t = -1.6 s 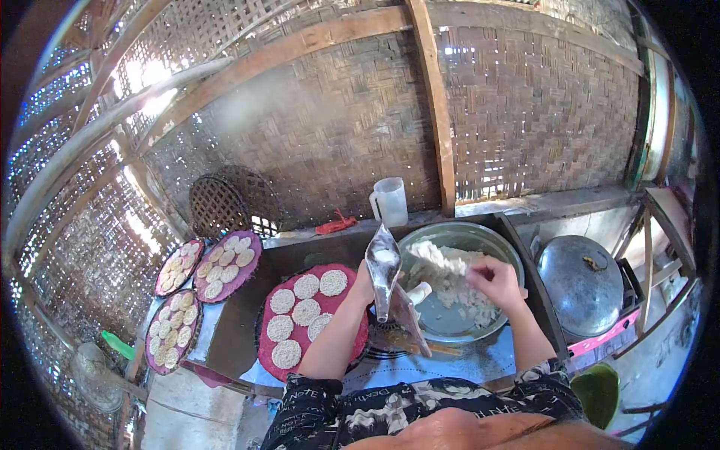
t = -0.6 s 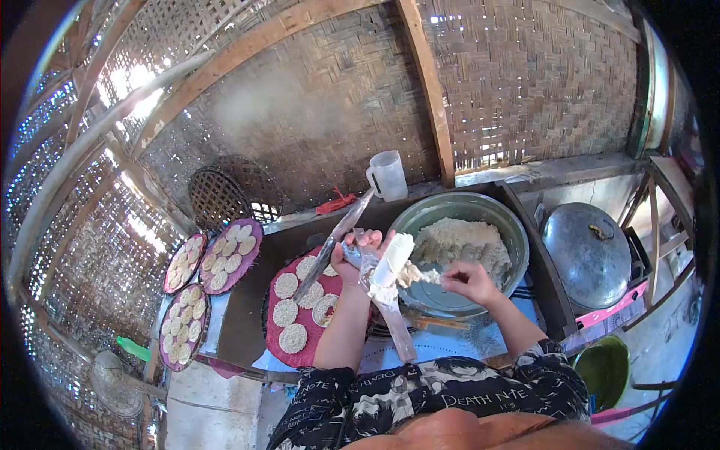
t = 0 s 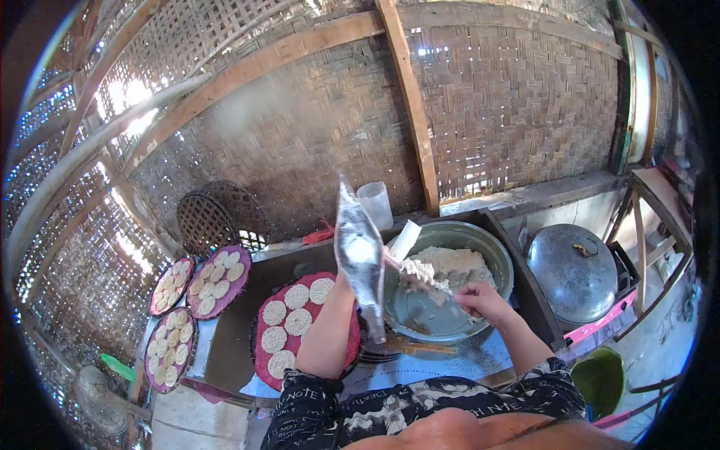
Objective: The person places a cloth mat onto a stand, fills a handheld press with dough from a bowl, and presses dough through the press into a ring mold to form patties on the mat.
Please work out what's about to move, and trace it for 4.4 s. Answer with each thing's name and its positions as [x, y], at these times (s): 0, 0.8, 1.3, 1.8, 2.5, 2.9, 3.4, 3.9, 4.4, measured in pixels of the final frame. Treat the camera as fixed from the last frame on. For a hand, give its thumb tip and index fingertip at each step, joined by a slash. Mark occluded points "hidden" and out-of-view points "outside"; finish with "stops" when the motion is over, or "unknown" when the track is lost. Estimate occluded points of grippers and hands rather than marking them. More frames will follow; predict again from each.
dark metal dough press body: [360, 250] [262, 328] [292, 337] [286, 308] [291, 318] [285, 322] [287, 328] [294, 318] [273, 368]
wooden press handle with white plunger: [396, 253] [338, 330] [293, 322] [283, 291] [298, 293] [290, 302] [293, 310] [303, 298] [240, 348]
wooden dough spatula: [439, 287] [474, 307] stops
left hand: [375, 246]/[373, 240] [291, 327]/[280, 285] [309, 352]/[302, 334] [302, 323]/[294, 301] [243, 280]/[251, 267] [234, 290]/[244, 288] [238, 293]/[250, 295] [240, 285]/[261, 274] [253, 345]/[251, 340]
right hand: [457, 299]/[458, 302] [372, 313]/[329, 334] [311, 362]/[288, 319] [296, 328]/[296, 283] [331, 297]/[332, 321] [315, 307]/[329, 326] [318, 319]/[336, 330] [324, 307]/[334, 315] [319, 337]/[310, 308]

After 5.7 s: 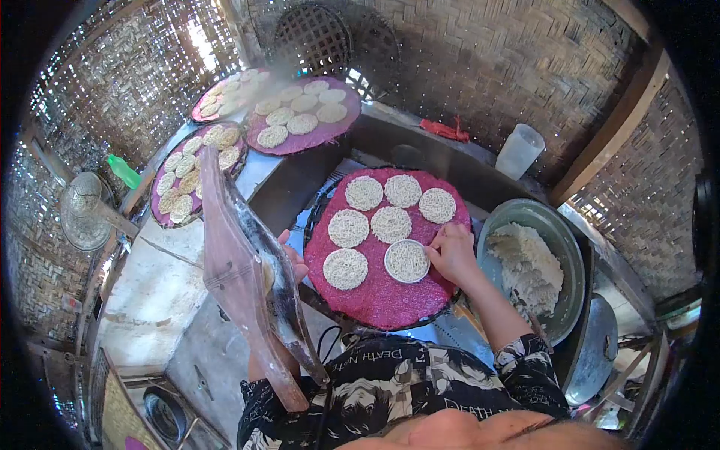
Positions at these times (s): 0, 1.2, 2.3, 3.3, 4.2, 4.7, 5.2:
dark metal dough press body: [273, 276] [289, 285] [470, 232] [454, 233] [396, 218] [245, 416] [229, 415]
wooden press handle with white plunger: [234, 270] [247, 273] [493, 216] [469, 223] [419, 203] [216, 406] [205, 411]
white ring mold: [407, 261] [443, 243] [444, 243] [444, 243] [444, 243] [445, 243] [456, 237]
left hand: [310, 263]/[294, 267] [318, 277]/[307, 271] [414, 138]/[435, 155] [400, 151]/[411, 173] [420, 220]/[408, 200] [237, 389]/[232, 382] [225, 390]/[224, 382]
right hand: [428, 252]/[435, 252] [465, 236]/[472, 238] [517, 232]/[498, 262] [492, 239]/[493, 265] [485, 235]/[473, 227] [464, 231]/[468, 230] [477, 236]/[480, 236]

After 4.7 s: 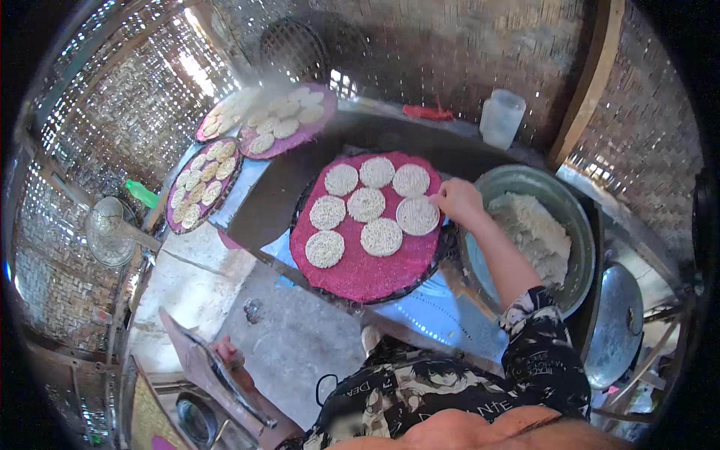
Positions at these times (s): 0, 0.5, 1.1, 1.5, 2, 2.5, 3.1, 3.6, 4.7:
dark metal dough press body: [225, 377] [211, 375] [180, 343] [269, 281] [456, 320] [524, 250] [406, 313] [429, 325] [522, 281]
wooden press handle with white plunger: [200, 366] [190, 368] [165, 341] [288, 290] [472, 361] [596, 241] [480, 304] [486, 317] [490, 315]
wooden dough spatula: [540, 297] [540, 297] [540, 297] [540, 297] [540, 297] [540, 297] [562, 266] [564, 253] [614, 257]
white ring mold: [417, 215] [418, 205] [356, 270] stops
left hand: [219, 351]/[217, 347] [209, 352]/[210, 346] [182, 327]/[185, 327] [276, 310]/[270, 302] [429, 326]/[430, 320] [550, 260]/[549, 237] [452, 316]/[425, 292] [472, 328]/[453, 310] [531, 272]/[525, 254]
right hand: [434, 201]/[442, 200] [438, 201]/[445, 202] [375, 266]/[387, 267] [274, 296]/[282, 246] [469, 347]/[483, 314] [636, 251]/[640, 246] [576, 277]/[573, 270] [570, 258]/[567, 250] [628, 269]/[623, 254]

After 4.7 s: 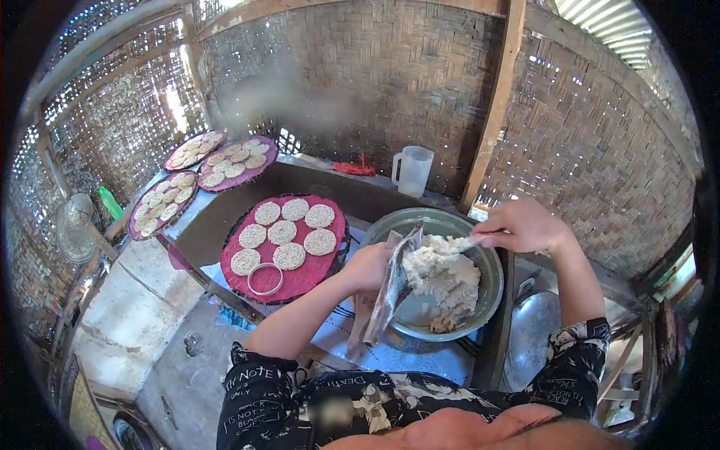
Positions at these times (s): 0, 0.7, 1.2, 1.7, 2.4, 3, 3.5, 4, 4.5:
dark metal dough press body: [394, 281] [383, 268] [385, 260] [391, 269] [392, 261] [382, 235] [391, 236] [398, 233] [393, 227]
wooden press handle with white plunger: [366, 309] [381, 302] [384, 304] [385, 307] [384, 307] [389, 283] [405, 285] [408, 279] [405, 276]
wooden dough spatula: [467, 242] [473, 218] [473, 223] [473, 224] [479, 218] [482, 214] [456, 259] [455, 266] [467, 255]
left hand: [398, 271]/[396, 260] [391, 257]/[389, 252] [401, 255]/[401, 247] [401, 261]/[398, 255] [399, 261]/[399, 250] [401, 239]/[407, 226] [406, 235]/[413, 223] [404, 222]/[408, 217] [403, 220]/[406, 220]
right hand: [484, 248]/[480, 239] [484, 227]/[486, 222] [485, 230]/[488, 223] [475, 234]/[478, 226] [491, 227]/[492, 220] [492, 233]/[494, 229] [467, 270]/[471, 268] [460, 268]/[469, 263] [470, 266]/[476, 262]

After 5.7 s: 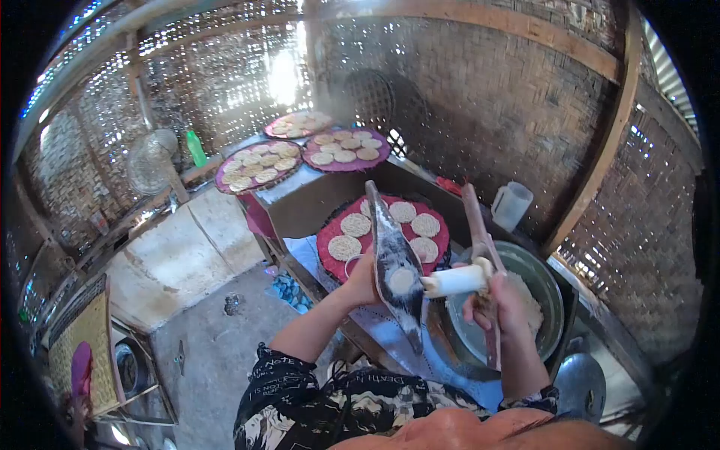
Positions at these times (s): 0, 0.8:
dark metal dough press body: [398, 276] [361, 247]
wooden press handle with white plunger: [481, 276] [372, 231]
left hand: [409, 293]/[414, 261] [364, 257]/[369, 242]
right hand: [500, 274]/[476, 255] [360, 275]/[377, 224]

